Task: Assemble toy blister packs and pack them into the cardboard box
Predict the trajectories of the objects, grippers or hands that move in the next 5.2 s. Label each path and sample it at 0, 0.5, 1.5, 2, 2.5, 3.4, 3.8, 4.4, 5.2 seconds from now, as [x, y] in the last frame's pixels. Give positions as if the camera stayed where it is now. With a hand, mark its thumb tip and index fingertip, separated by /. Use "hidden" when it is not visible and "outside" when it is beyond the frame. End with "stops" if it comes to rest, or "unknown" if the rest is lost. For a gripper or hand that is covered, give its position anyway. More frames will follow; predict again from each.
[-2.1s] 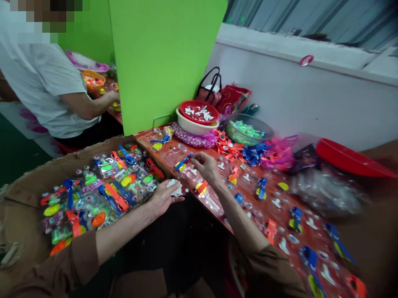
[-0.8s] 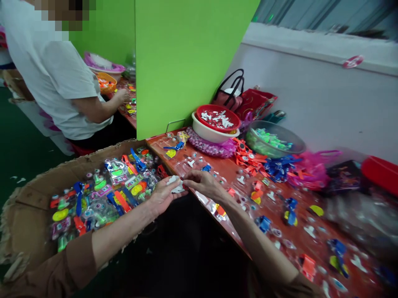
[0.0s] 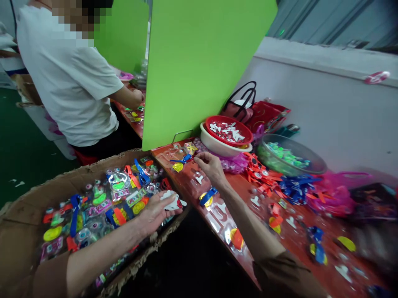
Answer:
bunch of flat white plastic pieces: [172, 201] [163, 198] [166, 192] hidden hidden hidden hidden hidden hidden
left hand: [178, 195]/[176, 194] [170, 192]/[168, 191] [171, 188]/[169, 186] unknown
right hand: [194, 159]/[195, 161] [176, 149]/[175, 151] [217, 203]/[207, 202] [223, 227]/[217, 217] outside unknown

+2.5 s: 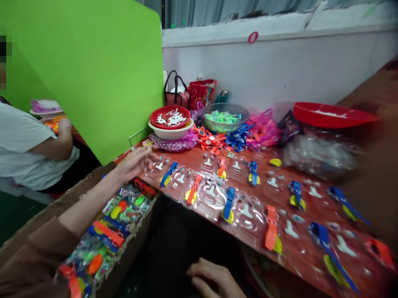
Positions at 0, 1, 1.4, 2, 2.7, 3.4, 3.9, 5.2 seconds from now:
left hand: [152, 149]/[158, 149] [194, 269]/[192, 256] [196, 277]/[194, 263] [200, 286]/[200, 274] [198, 279]/[203, 267] [191, 265]/[194, 259] [194, 190]/[202, 187] unknown

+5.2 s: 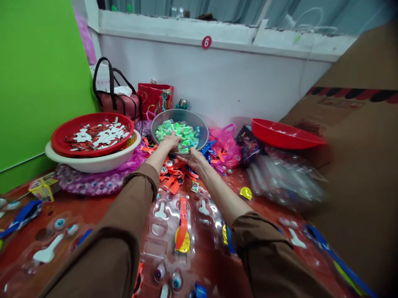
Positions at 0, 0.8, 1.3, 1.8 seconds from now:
bunch of small capped tubes: hidden [162, 133] [129, 166] [87, 199]
right hand: [188, 149]/[186, 147] [188, 144]/[201, 139] [171, 146]/[173, 143] [177, 133]/[180, 132]

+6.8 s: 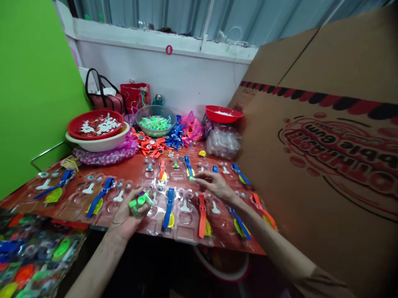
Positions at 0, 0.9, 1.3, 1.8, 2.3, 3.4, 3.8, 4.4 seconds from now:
bunch of small capped tubes: [141, 203] [159, 212] [161, 210] [164, 207] [164, 205] [167, 224] [169, 226] [187, 232]
small green-capped tube: [193, 179] [203, 170] stops
left hand: [142, 191]/[139, 190] [163, 198]/[161, 196] [165, 195]/[163, 192] [168, 194]/[166, 190] [167, 192]/[164, 190] [173, 209]/[168, 207] [173, 208]/[172, 209] [192, 212]/[191, 213]
right hand: [195, 179]/[194, 179] [207, 167]/[205, 168] [200, 166]/[201, 167] [200, 169]/[199, 169] [193, 181]/[190, 180] [183, 199]/[185, 199] [185, 200]/[183, 202] [218, 198]/[217, 196]

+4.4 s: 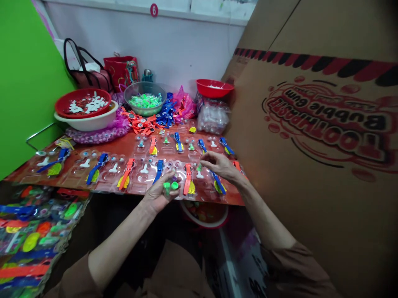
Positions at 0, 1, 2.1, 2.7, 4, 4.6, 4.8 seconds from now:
bunch of small capped tubes: [172, 187] [184, 191] [183, 188] [179, 187] [130, 186] [95, 196] [92, 195]
left hand: [176, 173]/[175, 173] [192, 177]/[190, 176] [190, 175]/[185, 174] [187, 172]/[182, 172] [132, 168]/[133, 172] [93, 178]/[102, 183] [90, 178]/[100, 182]
right hand: [200, 162]/[200, 161] [192, 190]/[188, 183] [218, 142]/[216, 140] [216, 144]/[212, 143] [146, 117]/[146, 120] [91, 116]/[92, 112] [94, 113]/[94, 112]

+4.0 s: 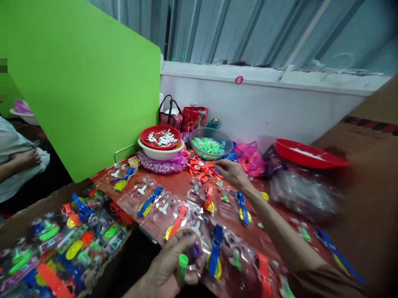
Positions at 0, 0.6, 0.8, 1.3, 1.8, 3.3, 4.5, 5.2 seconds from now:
bunch of small capped tubes: [188, 259] [141, 236] [139, 233] [139, 233] [141, 235] hidden [206, 233] [186, 239]
left hand: [197, 233]/[192, 234] [147, 214]/[149, 220] [145, 211]/[148, 217] [144, 211]/[147, 218] [147, 214]/[149, 220] unknown
right hand: [216, 166]/[214, 167] [160, 144]/[162, 141] [163, 142]/[163, 141] [166, 143]/[165, 139] [166, 143]/[164, 144] [261, 180]/[255, 179] [234, 206]/[231, 203] [247, 181]/[244, 177]

